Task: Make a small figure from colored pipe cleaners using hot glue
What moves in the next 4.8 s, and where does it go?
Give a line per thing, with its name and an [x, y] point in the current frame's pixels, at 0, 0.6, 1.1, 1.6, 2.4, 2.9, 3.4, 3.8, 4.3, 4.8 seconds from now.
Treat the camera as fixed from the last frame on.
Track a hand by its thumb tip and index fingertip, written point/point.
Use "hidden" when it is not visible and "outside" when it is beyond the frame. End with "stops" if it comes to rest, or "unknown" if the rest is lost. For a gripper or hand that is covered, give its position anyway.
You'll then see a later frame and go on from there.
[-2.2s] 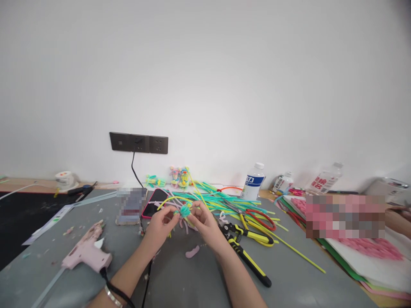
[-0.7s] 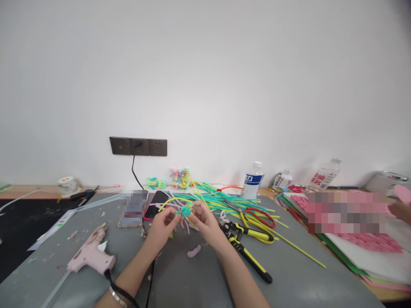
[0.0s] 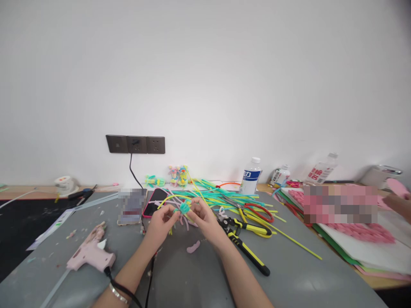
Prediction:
pink hot glue gun: [91, 252] [91, 252] [91, 252] [91, 252] [91, 252] [84, 249] [197, 206] [220, 226] [216, 228] [217, 227]
left hand: [180, 212]/[177, 220] [186, 218]/[184, 215] [185, 217]/[186, 216] [184, 214]/[181, 213] [178, 212]/[172, 210] [183, 218]/[178, 215] [179, 209]/[178, 203] [181, 215]/[179, 209] stops
right hand: [188, 211]/[190, 207] [189, 211]/[193, 207] [185, 213]/[189, 212] [184, 214]/[185, 214] [100, 289]/[99, 271] [89, 264]/[100, 241] [189, 213]/[177, 223] [220, 235]/[211, 237] [215, 235]/[207, 239] [214, 236]/[206, 239]

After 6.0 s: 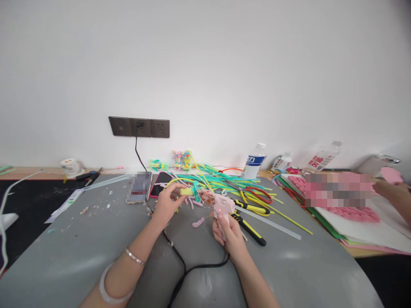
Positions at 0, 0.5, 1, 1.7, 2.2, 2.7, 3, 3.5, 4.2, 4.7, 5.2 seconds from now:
pink hot glue gun: [222, 205] [223, 206] [223, 206] [222, 206] [225, 202] [87, 203] [95, 209] [104, 218] stops
short folded pink pipe cleaner piece: [198, 222] [198, 222] [198, 222] [198, 222] [198, 222] [198, 222] [198, 222] [198, 222] [199, 220] [208, 214] [218, 207]
right hand: [219, 213]/[211, 218] [219, 213]/[211, 218] [219, 213]/[212, 218] [218, 214]/[210, 219] [225, 211]/[218, 208] [96, 220]/[103, 182] [102, 225]/[101, 195] [141, 235]/[136, 231] [198, 220]/[200, 220] [206, 212]/[205, 215] [219, 207]/[215, 200]

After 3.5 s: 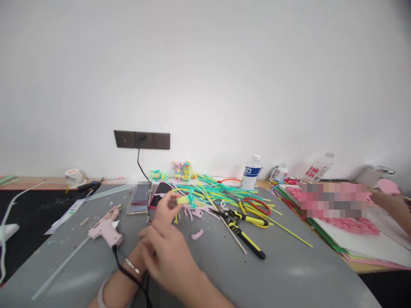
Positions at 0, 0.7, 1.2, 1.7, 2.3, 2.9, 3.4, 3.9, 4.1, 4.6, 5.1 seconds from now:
teal and yellow pipe cleaner figure: [188, 200] [189, 200] [193, 205] [188, 199] [187, 195] [187, 195] [185, 194] stops
short folded pink pipe cleaner piece: [197, 234] [199, 232] [207, 226] [217, 219] [218, 220] [208, 212] [206, 196] [215, 190] [212, 189] [191, 203] [191, 204]
right hand: [141, 246]/[137, 242] [197, 232]/[199, 232] [205, 224]/[205, 227] [217, 218]/[214, 211] [218, 219]/[218, 220] [208, 211]/[204, 208] [209, 198]/[210, 197] [216, 185]/[215, 190] [212, 190]/[211, 200] [190, 207]/[194, 208] [190, 208]/[194, 208]

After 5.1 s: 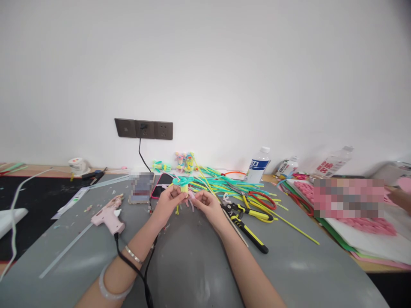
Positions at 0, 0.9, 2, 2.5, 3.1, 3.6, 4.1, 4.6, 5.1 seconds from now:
short folded pink pipe cleaner piece: [192, 196] [191, 216] stops
short folded pink pipe cleaner piece: hidden hidden [203, 197] [199, 197] [196, 196] [196, 209] [196, 205] [197, 206] [195, 199]
right hand: [192, 199]/[195, 200] [194, 211]/[197, 214] [203, 196]/[206, 199] [197, 199]/[199, 198] [194, 198]/[196, 200] [192, 211]/[197, 214] [195, 208]/[195, 208] [200, 210]/[197, 210] [196, 197]/[195, 196]

